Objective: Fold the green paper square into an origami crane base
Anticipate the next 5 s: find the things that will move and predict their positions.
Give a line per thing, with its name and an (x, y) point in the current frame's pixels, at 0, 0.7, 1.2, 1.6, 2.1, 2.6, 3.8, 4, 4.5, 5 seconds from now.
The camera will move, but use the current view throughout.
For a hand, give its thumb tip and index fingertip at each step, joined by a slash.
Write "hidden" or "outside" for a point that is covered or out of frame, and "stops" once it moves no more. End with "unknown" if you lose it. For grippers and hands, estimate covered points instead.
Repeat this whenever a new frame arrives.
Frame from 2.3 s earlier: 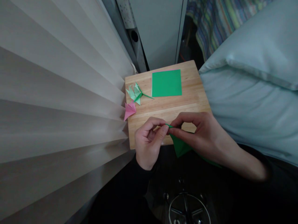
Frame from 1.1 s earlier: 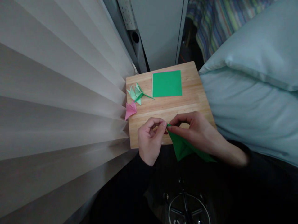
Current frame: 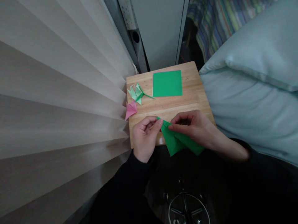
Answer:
creased green origami paper: (178, 138) (176, 137) (181, 138) (183, 135) (183, 135) (184, 133) (181, 134) stops
left hand: (165, 120)/(162, 123) (170, 125)/(168, 123) (173, 128)/(171, 124) (173, 127)/(172, 124) (171, 126)/(172, 122) (171, 126)/(172, 121) (172, 121)/(168, 125) (171, 122)/(168, 127) (170, 119)/(166, 124) (172, 121)/(167, 125)
right hand: (165, 128)/(170, 130) (166, 131)/(170, 133) (173, 133)/(175, 135) (175, 130)/(176, 132) (175, 130)/(177, 131) (176, 126)/(176, 128) (173, 128)/(174, 130) (171, 127)/(173, 131) (169, 125)/(172, 129) (167, 125)/(170, 129)

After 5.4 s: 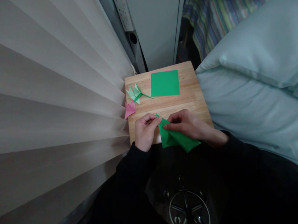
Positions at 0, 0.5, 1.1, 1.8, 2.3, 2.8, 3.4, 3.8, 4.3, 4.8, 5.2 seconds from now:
creased green origami paper: (176, 136) (173, 137) (176, 134) (173, 128) (173, 129) (173, 129) (174, 129) (174, 129) (175, 133) (175, 133) (176, 137)
left hand: (163, 117)/(160, 122) (161, 116)/(157, 120) (168, 126)/(166, 124) (168, 124)/(167, 118) (168, 124)/(167, 120) (170, 127)/(168, 119) (170, 126)/(168, 121) (167, 123)/(166, 119) (171, 126)/(166, 121) (167, 122)/(162, 126) (168, 121)/(161, 131)
right hand: (161, 127)/(168, 131) (165, 133)/(167, 134) (174, 132)/(174, 127) (172, 123)/(176, 122) (171, 122)/(176, 125) (172, 122)/(178, 125) (173, 122)/(178, 126) (173, 122)/(179, 126) (171, 128)/(174, 131) (170, 127)/(172, 130) (162, 129)/(168, 133)

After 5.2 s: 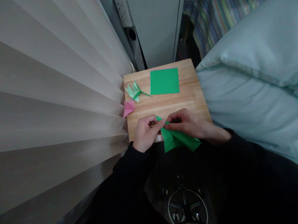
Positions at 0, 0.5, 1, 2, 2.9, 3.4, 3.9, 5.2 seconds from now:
creased green origami paper: (176, 136) (173, 133) (170, 136) (173, 129) (172, 132) (172, 130) (172, 130) (167, 125)
left hand: (168, 120)/(160, 130) (167, 121)/(163, 125) (159, 116)/(155, 123) (168, 127)/(167, 121) (170, 128)/(169, 123) (168, 126)/(168, 121) (168, 126)/(168, 122) (165, 118)/(162, 116)
right hand: (162, 128)/(168, 131) (162, 128)/(168, 130) (163, 133)/(168, 133) (173, 122)/(177, 122) (174, 126)/(177, 128) (173, 123)/(177, 128) (174, 123)/(177, 127) (169, 119)/(172, 124)

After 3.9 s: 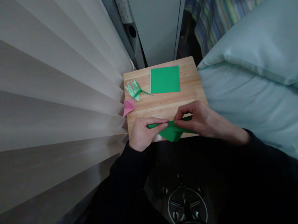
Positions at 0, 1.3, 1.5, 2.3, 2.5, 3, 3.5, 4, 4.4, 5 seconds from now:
creased green origami paper: (172, 129) (167, 124) (166, 124) (168, 125) (168, 124) (168, 125) (167, 127) (167, 129) (172, 137) (166, 135)
left hand: (169, 125)/(168, 121) (166, 117)/(162, 115) (164, 117)/(160, 115) (165, 116)/(162, 115) (162, 114)/(160, 116) (166, 116)/(164, 116) (165, 116)/(160, 118) (161, 114)/(154, 122) (167, 118)/(159, 128) (159, 113)/(151, 124)
right hand: (174, 122)/(177, 127) (169, 118)/(173, 123) (170, 118)/(174, 123) (167, 119)/(169, 125) (168, 118)/(170, 122) (167, 119)/(169, 124) (165, 120)/(168, 126) (166, 123)/(167, 127) (159, 125)/(166, 130) (161, 133)/(163, 135)

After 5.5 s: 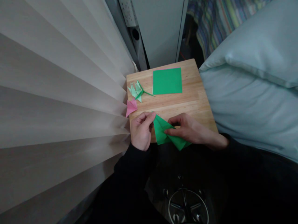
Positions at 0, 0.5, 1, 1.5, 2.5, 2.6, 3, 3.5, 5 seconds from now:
creased green origami paper: (168, 135) (166, 132) (168, 128) (169, 127) (169, 133) (168, 134) (168, 135) (171, 130) (173, 118)
left hand: (157, 112)/(155, 121) (152, 109)/(154, 115) (167, 118)/(163, 121) (168, 119)/(162, 126) (162, 116)/(157, 124) (160, 115)/(155, 122) (155, 113)/(152, 118) (169, 120)/(162, 126) (168, 114)/(166, 112)
right hand: (166, 133)/(167, 135) (166, 131)/(169, 134) (165, 125)/(167, 129) (166, 123)/(168, 128) (168, 129)/(170, 132) (167, 130)/(171, 133) (167, 132)/(169, 135) (167, 125)/(170, 129) (186, 109)/(181, 114)

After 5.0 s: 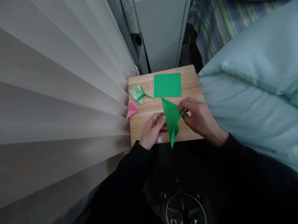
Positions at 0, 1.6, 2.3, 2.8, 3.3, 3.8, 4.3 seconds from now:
creased green origami paper: (172, 120) (173, 121) (177, 118) (167, 116) (175, 129) (170, 130) (171, 126)
right hand: (184, 112)/(180, 117) (176, 114)/(178, 111) (183, 102)/(190, 99) (182, 110)/(184, 110) (168, 122)/(171, 124) (170, 121)/(171, 126) (171, 118)/(172, 122)

